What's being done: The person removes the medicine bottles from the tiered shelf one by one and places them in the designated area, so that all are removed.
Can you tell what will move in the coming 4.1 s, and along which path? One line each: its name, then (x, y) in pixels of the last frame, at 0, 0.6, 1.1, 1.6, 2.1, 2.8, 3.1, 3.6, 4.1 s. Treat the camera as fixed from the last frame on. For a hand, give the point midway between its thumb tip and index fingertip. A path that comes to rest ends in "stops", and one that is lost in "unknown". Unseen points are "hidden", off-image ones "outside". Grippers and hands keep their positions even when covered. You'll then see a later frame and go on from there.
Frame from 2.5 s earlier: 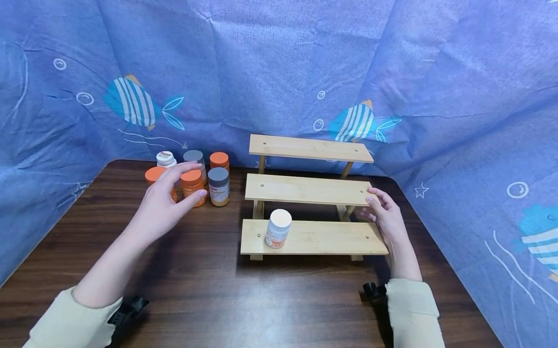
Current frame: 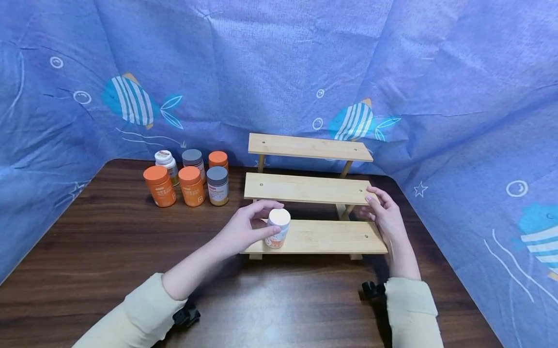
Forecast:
small white medicine bottle with orange-marked label: (277, 229) (271, 226) (258, 221) (240, 214) (228, 209) (220, 206) (219, 207) (217, 209) (217, 212)
left hand: (282, 219) (275, 214) (260, 208) (241, 201) (227, 196) (220, 194) (218, 197) (216, 201) (216, 204)

